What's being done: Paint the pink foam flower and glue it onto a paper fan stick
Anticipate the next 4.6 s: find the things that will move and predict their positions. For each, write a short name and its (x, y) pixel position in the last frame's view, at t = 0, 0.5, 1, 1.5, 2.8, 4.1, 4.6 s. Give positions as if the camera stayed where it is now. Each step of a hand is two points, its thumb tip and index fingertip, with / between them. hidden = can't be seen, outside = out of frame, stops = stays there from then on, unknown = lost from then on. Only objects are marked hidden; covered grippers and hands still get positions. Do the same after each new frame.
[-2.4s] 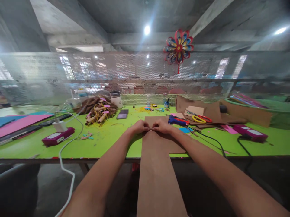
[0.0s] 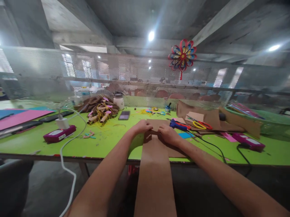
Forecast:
long brown kraft paper strip: (155, 173) (157, 168) (156, 167) (155, 168) (166, 168) (166, 162) (168, 160)
right hand: (159, 133)/(160, 135) (158, 130)/(158, 133) (160, 126)/(163, 134) (159, 130)/(160, 134) (161, 129)/(160, 132) (163, 126)/(166, 132) (164, 125)/(166, 130)

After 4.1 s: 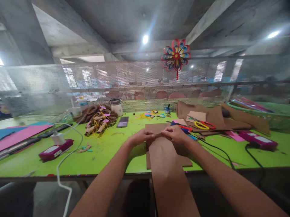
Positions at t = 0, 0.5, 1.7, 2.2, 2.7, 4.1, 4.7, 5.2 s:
long brown kraft paper strip: (168, 174) (170, 171) (179, 173) (174, 167) (162, 161) (172, 183) (163, 185) (164, 185)
left hand: (156, 137)/(156, 141) (156, 136)/(153, 141) (152, 132)/(150, 137) (156, 134)/(157, 137) (151, 126)/(152, 129) (158, 137)/(154, 141) (157, 139)/(155, 140) (154, 139)/(155, 139)
right hand: (162, 132)/(165, 138) (162, 131)/(165, 136) (161, 126)/(164, 130) (162, 133)/(157, 133) (160, 132)/(161, 135) (160, 137)/(162, 138) (161, 138)/(159, 138) (160, 139)/(159, 139)

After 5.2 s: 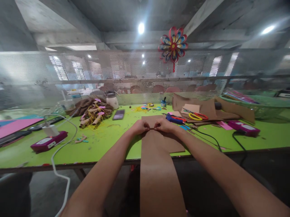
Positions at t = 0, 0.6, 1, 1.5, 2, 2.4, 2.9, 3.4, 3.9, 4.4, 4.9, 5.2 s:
long brown kraft paper strip: (158, 171) (159, 172) (159, 172) (157, 172) (156, 172) (156, 172) (154, 170) (155, 168) (158, 171) (159, 168) (158, 164) (160, 163)
left hand: (149, 130)/(150, 130) (144, 130)/(147, 131) (140, 131)/(147, 131) (142, 131)/(146, 131) (142, 131)/(145, 131) (142, 130)/(144, 132) (145, 126)/(145, 129) unknown
right hand: (155, 129)/(154, 130) (159, 129)/(158, 130) (160, 129)/(159, 130) (159, 130)/(158, 130) (160, 129)/(159, 130) (159, 131)/(158, 130) (159, 129)/(157, 130) (156, 124)/(156, 126) (156, 121)/(155, 123) (154, 124)/(157, 129) (155, 126)/(157, 130) (156, 126)/(157, 130)

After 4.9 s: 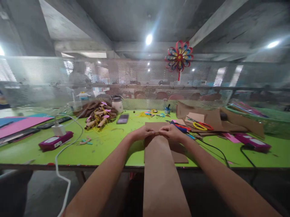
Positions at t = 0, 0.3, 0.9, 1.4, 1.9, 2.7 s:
left hand: (157, 134)/(153, 139) (155, 135)/(151, 139) (156, 136)/(152, 140) (155, 135)/(151, 139) (155, 134)/(150, 137) (154, 129)/(148, 133)
right hand: (159, 133)/(161, 137) (160, 133)/(161, 137) (161, 133)/(162, 137) (162, 132)/(164, 136) (162, 131)/(164, 134) (165, 126)/(167, 129)

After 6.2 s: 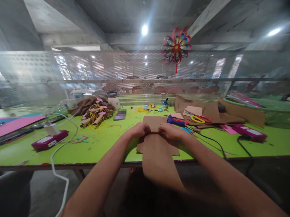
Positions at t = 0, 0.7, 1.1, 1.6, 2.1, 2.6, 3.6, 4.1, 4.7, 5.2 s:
long brown kraft paper strip: (159, 166) (162, 173) (161, 171) (167, 164) (166, 164) (171, 165) (177, 162) (174, 165) (174, 161) (166, 162)
left hand: (143, 134)/(150, 135) (142, 134)/(150, 134) (146, 133)/(150, 134) (150, 126)/(150, 132) (152, 129)/(149, 133) (154, 127)/(150, 132) (156, 126)/(149, 131) (156, 128)/(149, 132) (154, 126)/(152, 130) (158, 129)/(158, 132)

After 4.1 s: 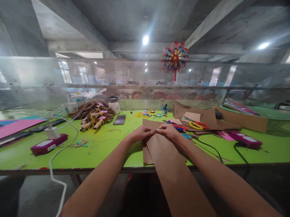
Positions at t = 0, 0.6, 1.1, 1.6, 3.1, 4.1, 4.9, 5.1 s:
long brown kraft paper strip: (174, 171) (173, 166) (165, 167) (220, 148) (164, 184) (161, 184) (167, 177) (177, 175)
left hand: (156, 133)/(149, 137) (154, 131)/(152, 135) (158, 134)/(158, 137) (152, 126)/(154, 132) (147, 139)/(150, 140) (144, 141)/(151, 142) (155, 133)/(156, 137) (157, 134)/(156, 138)
right hand: (156, 131)/(158, 131) (160, 128)/(156, 126) (161, 133)/(157, 131) (154, 137)/(154, 139) (161, 140)/(159, 140) (162, 140)/(161, 141) (159, 132)/(159, 135) (159, 132)/(157, 134)

